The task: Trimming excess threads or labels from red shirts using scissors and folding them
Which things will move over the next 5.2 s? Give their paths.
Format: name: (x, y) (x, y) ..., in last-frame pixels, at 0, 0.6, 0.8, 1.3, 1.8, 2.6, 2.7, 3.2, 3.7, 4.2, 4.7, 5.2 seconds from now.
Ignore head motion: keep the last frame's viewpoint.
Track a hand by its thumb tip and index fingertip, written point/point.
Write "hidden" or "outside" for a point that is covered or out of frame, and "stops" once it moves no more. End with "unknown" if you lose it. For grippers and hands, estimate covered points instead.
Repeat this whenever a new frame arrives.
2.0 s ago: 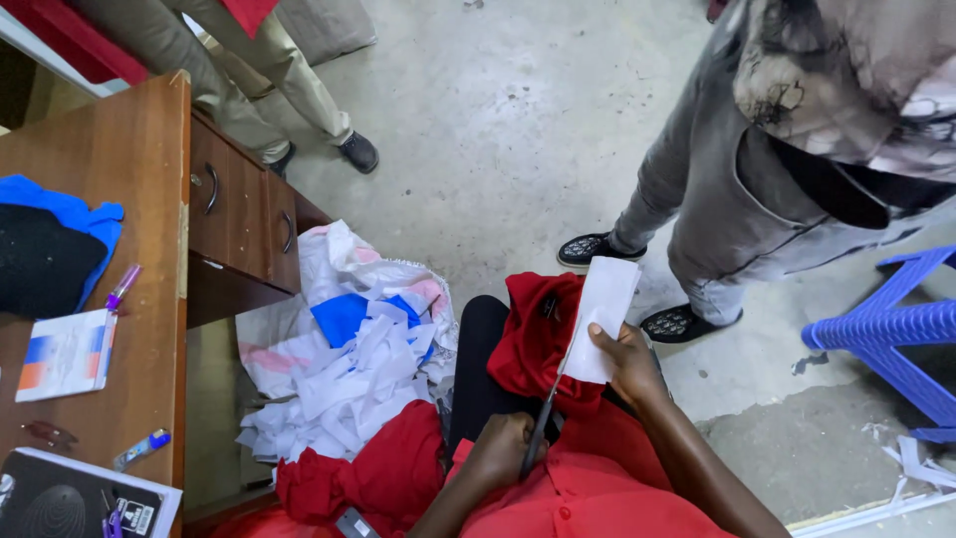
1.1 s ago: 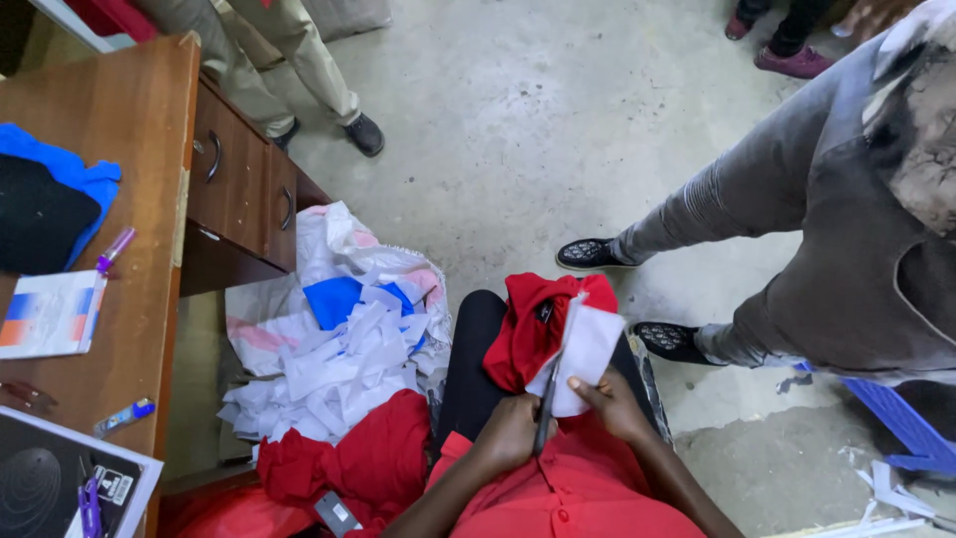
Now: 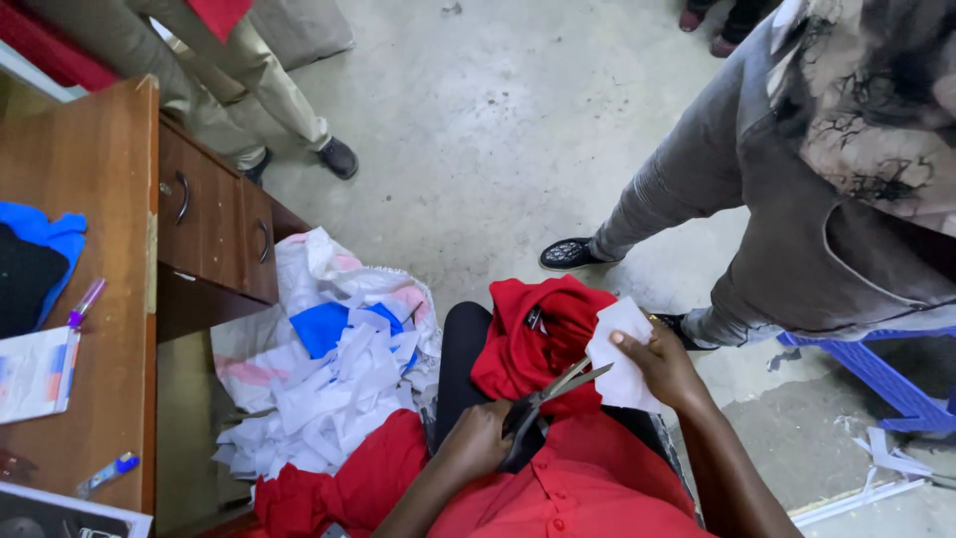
black-handled scissors: (541, 398) (553, 390) (553, 388) (535, 379) (538, 398) (541, 400) (538, 404) (536, 397) (531, 391) (506, 384) (513, 384) (503, 388)
white embroidery backing sheet: (624, 356) (614, 367) (604, 373) (600, 374) (610, 337) (599, 363) (598, 365) (579, 376) (565, 376) (603, 375) (623, 277) (648, 374)
left hand: (511, 434)/(508, 423) (543, 420)/(522, 417) (544, 421)/(525, 417) (496, 407)/(494, 397) (521, 439)/(512, 428) (521, 442)/(508, 440) (517, 443)/(507, 438) (521, 441)/(510, 433) (517, 434)/(499, 428) (507, 422)/(497, 413) (514, 426)/(504, 419) (506, 432)/(499, 421)
right hand: (616, 334)/(611, 330) (611, 351)/(605, 352) (603, 360)/(599, 356) (631, 320)/(596, 332) (614, 322)/(604, 311) (600, 361)/(594, 335) (598, 365)/(591, 346) (577, 380)/(575, 347) (566, 395)/(567, 374) (607, 359)/(599, 340) (627, 285)/(612, 258) (618, 327)/(622, 342)

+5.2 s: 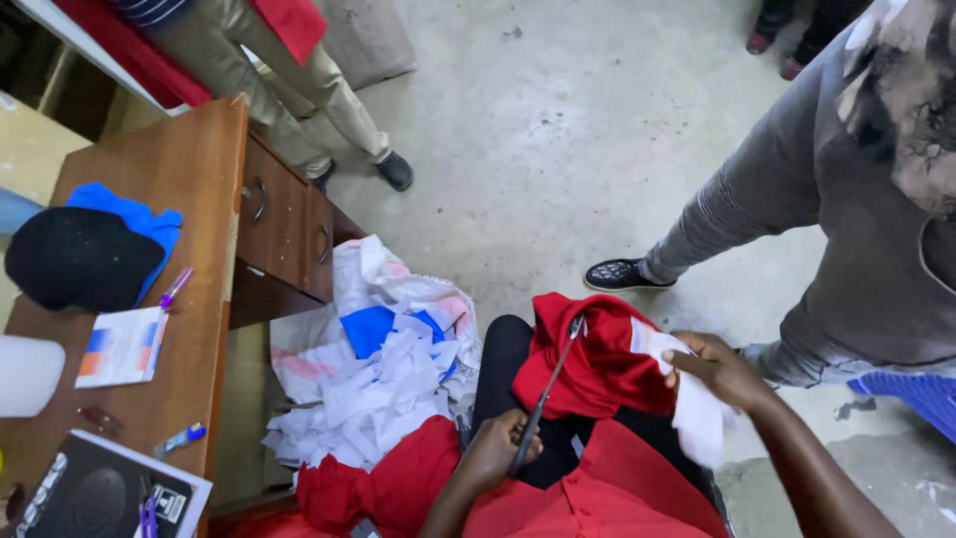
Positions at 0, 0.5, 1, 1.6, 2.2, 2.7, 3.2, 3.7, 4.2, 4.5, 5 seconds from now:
black-handled scissors: (541, 403) (541, 409) (506, 397) (548, 440) (542, 454) (556, 409) (546, 415) (498, 408) (463, 387) (463, 397) hidden
white embroidery backing sheet: (693, 403) (662, 412) (632, 441) (608, 402) (582, 415) (567, 436) (558, 440) (552, 445) (496, 440) (494, 443) hidden
left hand: (541, 448)/(535, 436) (554, 453)/(552, 441) (525, 437)/(521, 425) (538, 497)/(536, 490) (539, 486)/(531, 487) (527, 470)/(536, 466) (534, 469)/(523, 478) (519, 445)/(515, 443) (478, 422)/(488, 410) (418, 476)/(427, 470) (324, 423)/(321, 433)
right hand: (664, 353)/(667, 368) (631, 363)/(633, 378) (572, 466)/(565, 444) (601, 352)/(602, 360) (584, 364)/(583, 359) (568, 388)/(560, 362) (557, 395)/(552, 369) (550, 399)/(552, 399) (492, 422)/(481, 405) (496, 439)/(479, 429) (494, 455)/(477, 429)

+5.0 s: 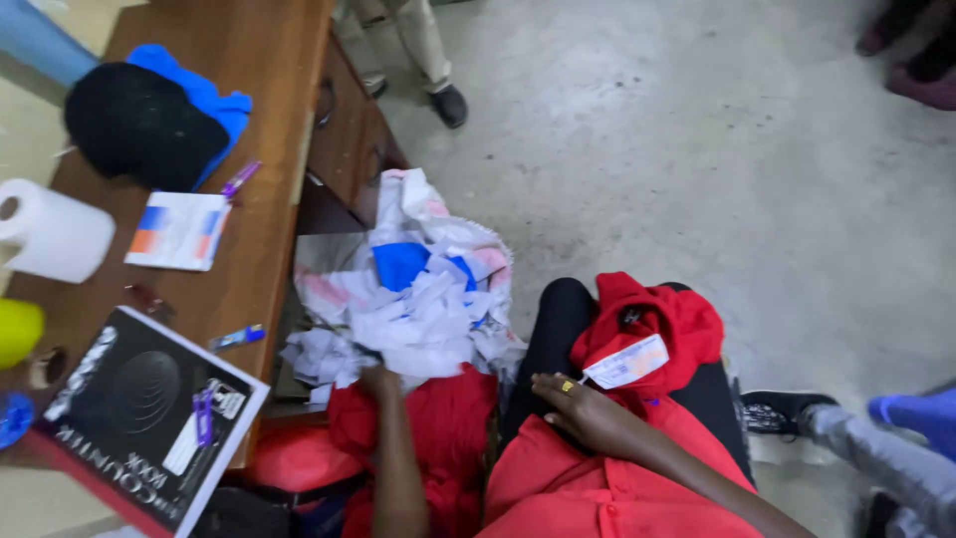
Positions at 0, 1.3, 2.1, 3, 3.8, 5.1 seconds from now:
black-handled scissors: hidden (458, 320) (573, 427) (536, 346) (93, 411) (167, 421)
red shirt with embroidered logo: (650, 338) (646, 328) (644, 333) (651, 332) (633, 347) (690, 299)
left hand: (357, 351)/(352, 360) (489, 344)/(484, 334) (532, 475)/(535, 480) (555, 394)/(547, 382) (181, 423)/(145, 439) (543, 227)/(548, 233)
right hand: (548, 416)/(533, 388) (570, 384)/(589, 361) (616, 347)/(617, 357) (553, 396)/(553, 387) (651, 329)/(665, 309) (919, 313)/(915, 306)

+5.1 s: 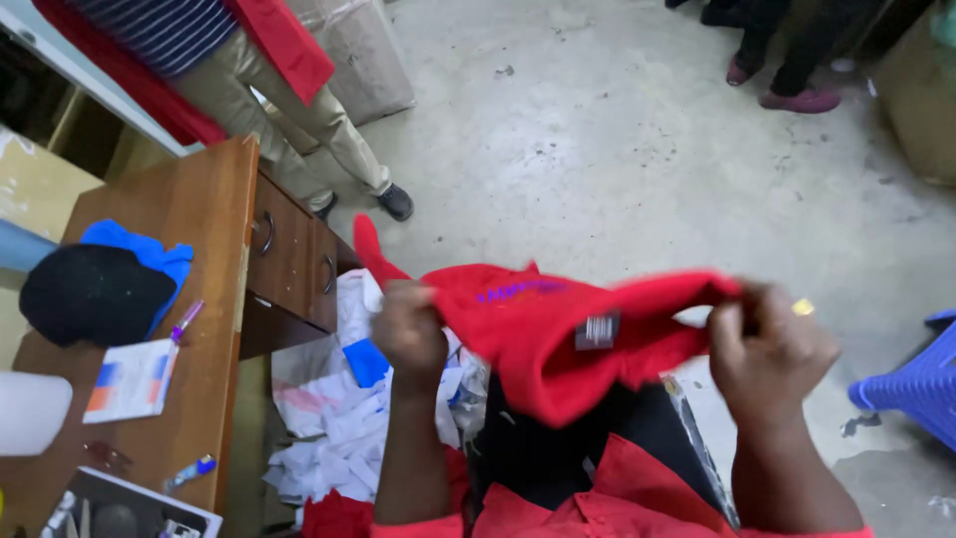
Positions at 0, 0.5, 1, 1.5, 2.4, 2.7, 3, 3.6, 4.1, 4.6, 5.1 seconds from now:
red shirt with embroidered logo: (553, 329) (569, 368) (567, 375) (564, 376) (561, 378) (561, 377) (559, 377) (559, 386) (557, 394) (506, 270) (437, 314)
left hand: (416, 293)/(429, 297) (500, 399)/(501, 397) (563, 434)/(558, 428) (558, 434)/(557, 427) (566, 431)/(551, 436) (557, 431)/(549, 443) (556, 434)/(553, 427) (527, 473)/(527, 472) (471, 428)/(472, 428) (366, 264)/(360, 265) (322, 416)/(333, 416)
right hand: (737, 302)/(730, 297) (608, 403)/(600, 385) (587, 449)/(576, 439) (574, 429)/(570, 418) (562, 429)/(559, 425) (565, 425)/(566, 415) (553, 421)/(554, 410) (613, 464)/(610, 450) (651, 385)/(643, 381) (642, 197)/(643, 204) (568, 182)/(557, 178)

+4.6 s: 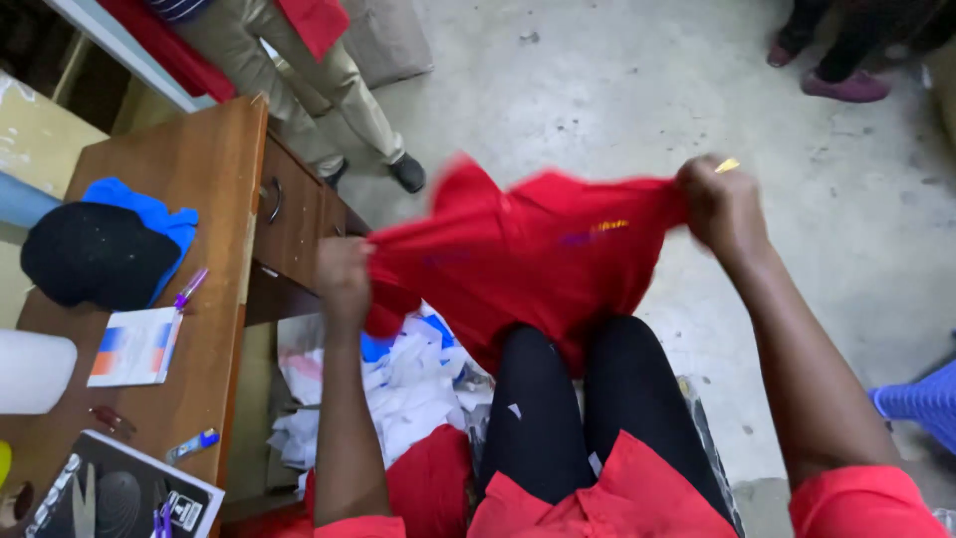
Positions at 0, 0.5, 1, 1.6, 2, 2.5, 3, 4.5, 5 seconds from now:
red shirt with embroidered logo: (523, 262) (450, 310) (602, 368) (597, 392) (594, 368) (585, 327) (601, 395) (590, 351) (550, 287)
left hand: (375, 252)/(368, 253) (328, 421)/(339, 420) (715, 502)/(745, 485) (588, 464)/(589, 428) (426, 388)/(431, 395) (369, 340)/(377, 332) (424, 441)/(425, 437) (413, 388)/(393, 358) (311, 295)/(326, 267)
right hand: (675, 184)/(676, 192) (593, 165)/(581, 161) (726, 266)/(707, 259) (658, 456)/(647, 422) (718, 422)/(706, 409) (742, 276)/(730, 255) (741, 457)/(718, 437) (750, 318)/(748, 324) (760, 197)/(766, 190)

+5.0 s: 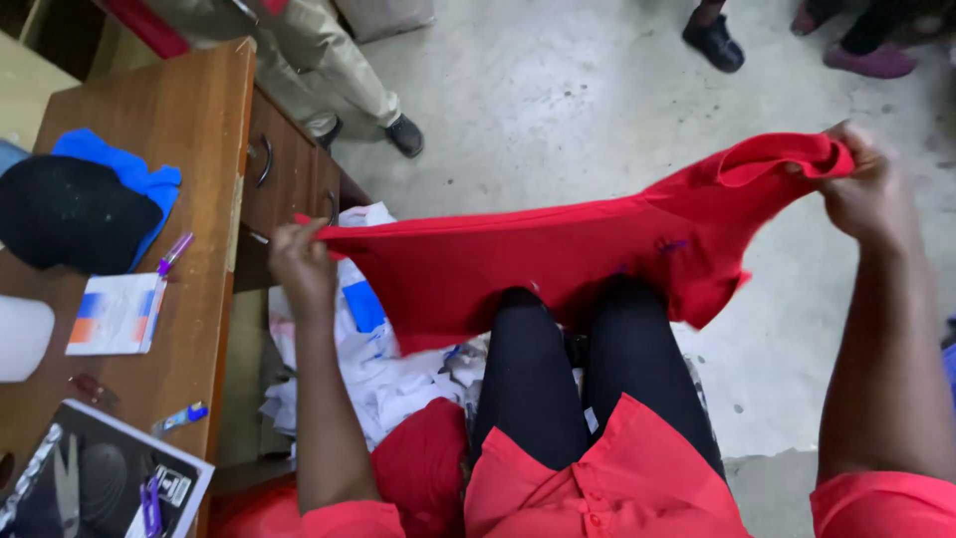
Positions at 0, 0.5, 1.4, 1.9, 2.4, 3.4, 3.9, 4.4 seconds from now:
red shirt with embroidered logo: (568, 254) (554, 365) (587, 341) (570, 297) (578, 370) (597, 359) (600, 379) (578, 359)
left hand: (308, 250)/(326, 219) (328, 431)/(329, 431) (446, 398)/(431, 407) (389, 299)/(376, 317) (420, 420)/(403, 425) (663, 388)/(683, 393) (541, 315)/(550, 300) (499, 294)/(493, 290)
right hand: (804, 167)/(813, 159) (800, 463)/(794, 473) (721, 388)/(708, 380) (747, 254)/(765, 263) (746, 404)/(766, 412) (740, 358)/(692, 380) (673, 279)/(681, 287) (640, 241)/(642, 236)

